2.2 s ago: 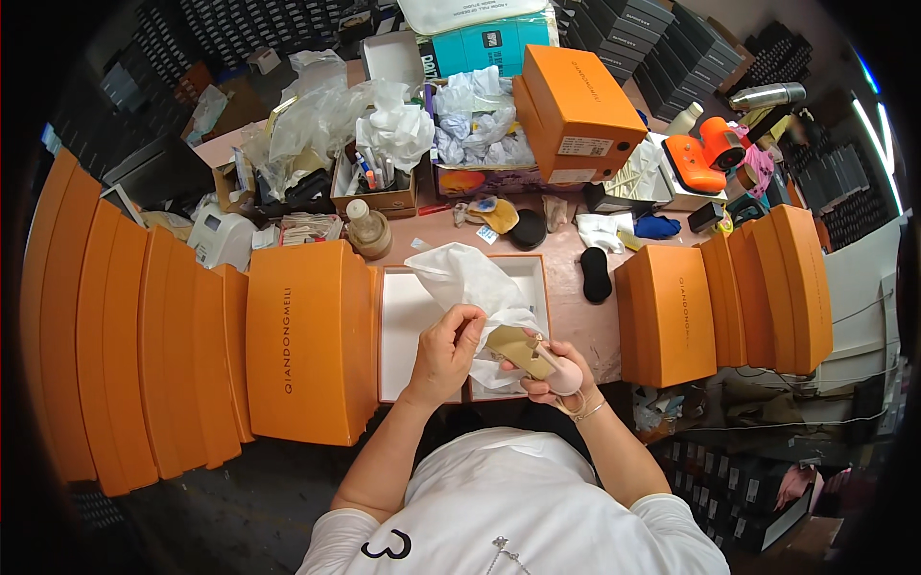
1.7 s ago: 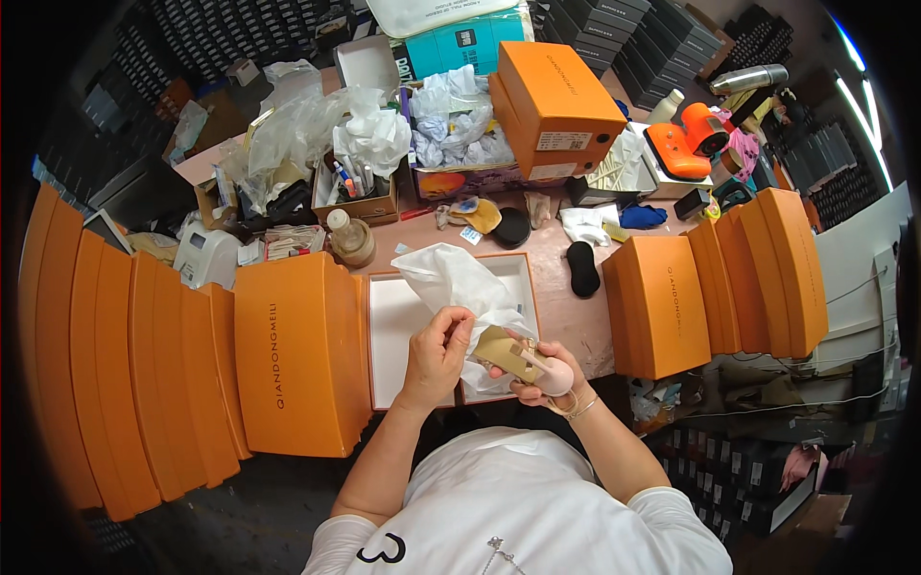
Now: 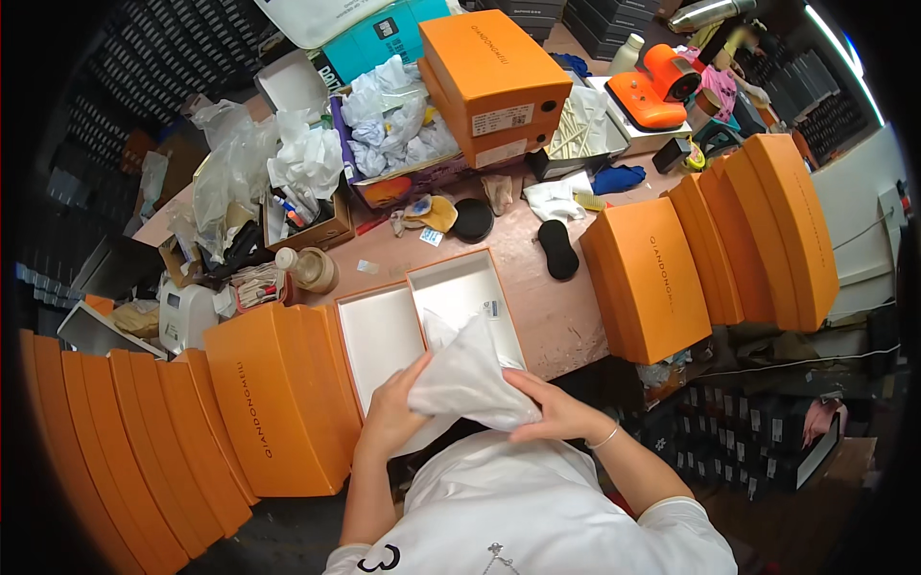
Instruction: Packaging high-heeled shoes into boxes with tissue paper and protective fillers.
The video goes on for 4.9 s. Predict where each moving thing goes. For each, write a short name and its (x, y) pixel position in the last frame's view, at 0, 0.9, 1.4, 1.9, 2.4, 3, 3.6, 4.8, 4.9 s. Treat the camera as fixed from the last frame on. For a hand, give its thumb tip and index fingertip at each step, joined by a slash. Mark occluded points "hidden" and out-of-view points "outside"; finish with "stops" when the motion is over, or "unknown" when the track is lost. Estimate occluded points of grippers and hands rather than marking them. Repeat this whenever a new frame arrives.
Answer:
pink high-heeled sandal: hidden (510, 326) (491, 297) hidden hidden hidden hidden hidden hidden
white shoe dust bag: (469, 382) (478, 302) (472, 309) (493, 315) (464, 333) hidden hidden hidden hidden
orange shoebox lid: (381, 342) (381, 342) (381, 342) (381, 342) (388, 355) (457, 338) (463, 328) (688, 270) (688, 270)
orange shoebox lid: (263, 404) (263, 404) (263, 404) (263, 404) (263, 404) (263, 404) (263, 404) (394, 364) (457, 343)
left hand: (432, 411)/(424, 356) (538, 405)/(550, 381) (548, 449)/(522, 399) (478, 316)/(476, 304) (438, 380)/(431, 369) (404, 404)/(416, 392) (425, 335)/(437, 334) (344, 384)/(330, 359) (413, 371)/(411, 359)
right hand: (513, 436)/(504, 367) (567, 356)/(520, 346) (553, 357)/(518, 352) (519, 352)/(521, 326) (480, 339)/(484, 303) (507, 330)/(494, 315) (494, 340)/(504, 311) (432, 383)/(424, 344) (485, 351)/(492, 331)

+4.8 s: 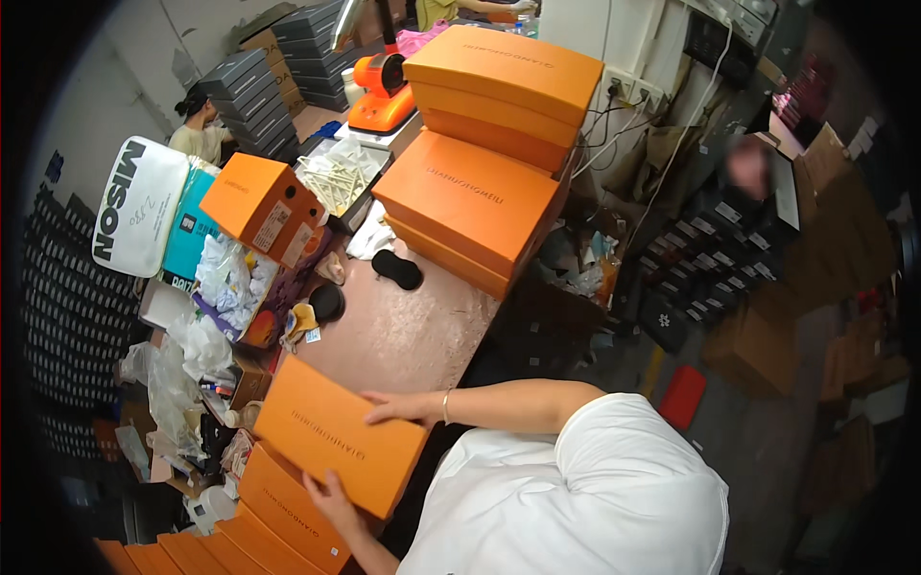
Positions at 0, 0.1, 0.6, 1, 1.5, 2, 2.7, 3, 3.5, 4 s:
orange shoebox lid: (340, 436) (380, 390) (312, 411) (307, 426) stops
white tissue paper sheet: hidden hidden (385, 383) (380, 392) (368, 388) (348, 447) (277, 460) stops
white shoe dust bag: hidden hidden hidden hidden hidden (368, 375) (336, 364) (352, 412) (389, 421) (394, 409)
left hand: (323, 475)/(308, 466) (368, 433)/(365, 427) (277, 472)/(262, 466) (446, 443)/(439, 438) (456, 449)/(453, 442) (348, 452)/(349, 447) (354, 411)/(368, 389) (360, 437)/(362, 415) (387, 468)/(378, 455) (365, 444)/(364, 420)
right hand: (360, 427)/(352, 407) (399, 379)/(401, 363) (409, 471)/(392, 455) (431, 397)/(435, 389) (404, 396)/(400, 390) (373, 385)/(352, 368) (359, 387)/(336, 386) (359, 389)/(325, 394) (392, 411)/(375, 407) (415, 418)/(391, 409)

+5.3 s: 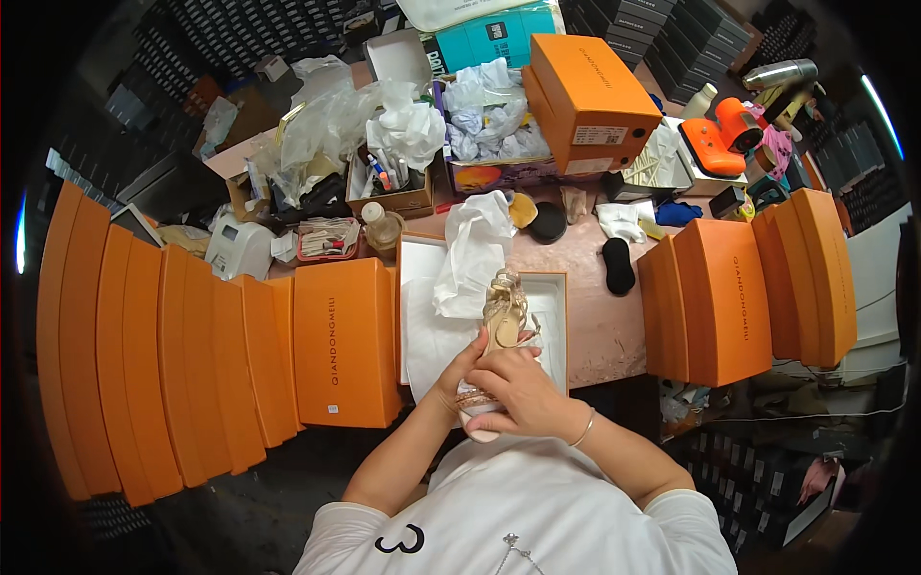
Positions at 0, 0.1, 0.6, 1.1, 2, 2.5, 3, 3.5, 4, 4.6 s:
pink high-heeled sandal: (498, 342) (500, 344) (527, 346) (514, 356) (437, 344) (441, 349) (487, 370) (488, 405) (481, 406) (466, 395)
small white wiping cloth: (576, 203) (576, 203) (576, 203) (576, 203) (576, 203) (583, 202) (571, 296) (481, 402) (477, 401) (477, 392)
left hand: (482, 325)/(528, 336) (480, 331)/(527, 341) (494, 341)/(514, 326) (488, 340)/(511, 322) (443, 339)/(441, 333) (445, 352)/(446, 333) (466, 347)/(487, 340) (468, 383)/(494, 379) (463, 376)/(493, 375) (445, 367)/(480, 362)
right hand: (473, 426)/(473, 382) (463, 432)/(471, 394) (583, 323)/(554, 322) (557, 334)/(532, 333) (510, 211)/(509, 198) (563, 209)/(575, 190) (572, 292)/(559, 286) (496, 416)/(488, 409) (496, 423)/(496, 417) (496, 418)/(490, 408)

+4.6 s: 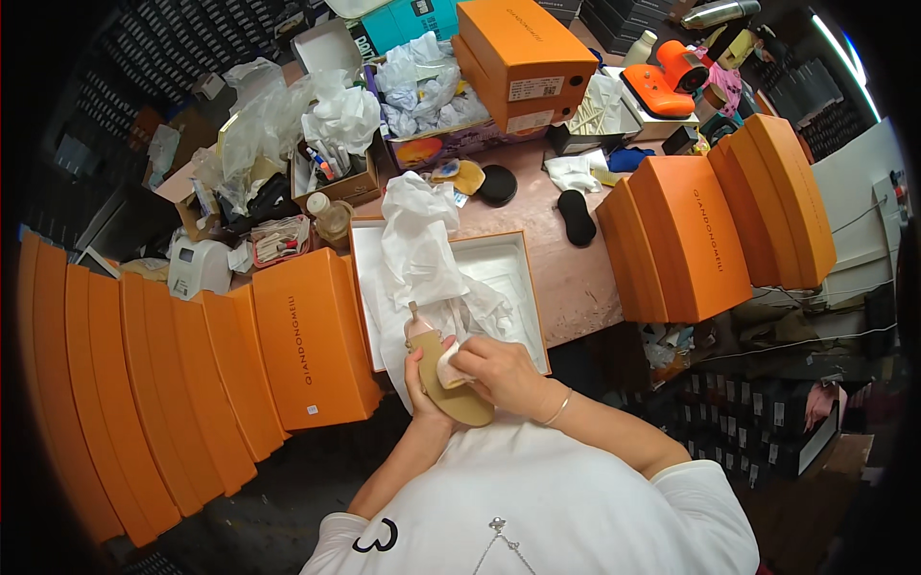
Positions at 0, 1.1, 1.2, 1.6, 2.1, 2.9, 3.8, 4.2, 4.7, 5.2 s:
pink high-heeled sandal: (445, 372) (464, 367) (472, 370) (466, 370) (421, 320) (415, 326) (464, 345) (493, 360) (403, 285) (405, 276)
small white wiping cloth: (452, 365) (479, 384) (475, 346) (465, 347) (447, 384) (472, 385) (468, 356) (501, 360) (565, 233) (565, 233)
left hand: (418, 347)/(453, 337) (430, 356)/(481, 345) (436, 356)/(490, 348) (433, 352)/(481, 340) (381, 296)/(429, 282) (419, 289)/(430, 277) (429, 323)/(471, 310) (456, 346)/(500, 342) (403, 277)/(396, 279) (442, 324)/(431, 300)
right hand: (478, 390)/(469, 381) (478, 373)/(466, 359) (481, 365)/(472, 352) (476, 364)/(468, 348) (465, 387)/(453, 374) (469, 385)/(472, 379) (484, 359)/(470, 345) (504, 365)/(493, 350) (509, 306)/(509, 263) (504, 311)/(497, 281)

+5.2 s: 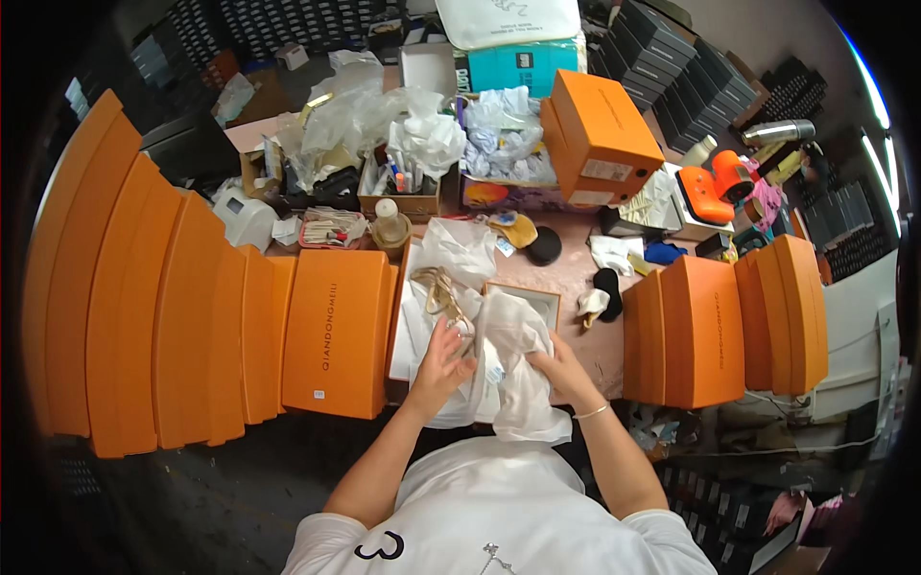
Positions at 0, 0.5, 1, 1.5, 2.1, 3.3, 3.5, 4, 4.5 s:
white shoe dust bag: (518, 367) (473, 347) (498, 374) (581, 365) (511, 307) (521, 345) stops
pink high-heeled sandal: hidden hidden hidden (598, 362) (623, 322) (434, 373) (436, 390) (471, 383) (476, 361)
small white wiping cloth: (591, 306) (591, 306) (591, 306) (591, 306) (591, 306) (591, 306) (601, 305) (581, 296) (558, 331)
left hand: (469, 352)/(461, 329) (406, 301)/(414, 292) (441, 343)/(448, 335) (508, 328)/(506, 296) (520, 368)/(524, 362) (426, 352)/(439, 327) (433, 373)/(433, 345) (478, 371)/(463, 344) (478, 347)/(472, 326)
right hand: (522, 357)/(522, 330) (514, 403)/(520, 367) (557, 372)/(542, 353) (645, 367)/(639, 344) (665, 335)/(672, 322) (515, 392)/(508, 364) (591, 319)/(606, 309) (579, 307)/(579, 296) (543, 330)/(529, 333)

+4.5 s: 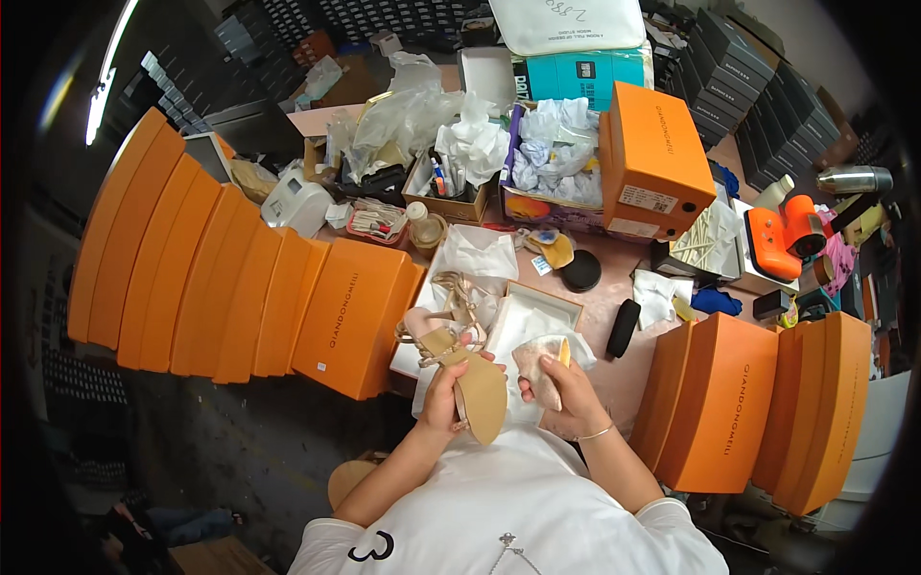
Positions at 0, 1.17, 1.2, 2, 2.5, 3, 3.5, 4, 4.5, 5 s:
pink high-heeled sandal: (463, 374) (439, 378) (437, 374) (351, 292) (358, 293) (365, 296) (406, 306) (424, 378) (423, 384) (431, 380)
small white wiping cloth: (543, 367) (456, 423) (451, 434) (422, 222) (453, 210) (436, 213) (432, 270) (428, 353) (417, 392) (429, 445)
left hand: (464, 361)/(472, 339) (422, 348)/(458, 336) (424, 345)/(456, 334) (338, 280)/(356, 261) (343, 275)/(372, 257) (349, 270)/(378, 256) (384, 285)/(412, 280) (396, 346)/(427, 336) (406, 355)/(443, 348) (401, 356)/(443, 346)
right hand: (535, 360)/(522, 360) (472, 422)/(475, 419) (471, 412)/(472, 408) (439, 222)/(414, 204) (458, 216)/(450, 186) (448, 221)/(427, 193) (463, 335)/(443, 316) (452, 375)/(433, 366) (440, 410)/(430, 403) (449, 432)/(436, 427)

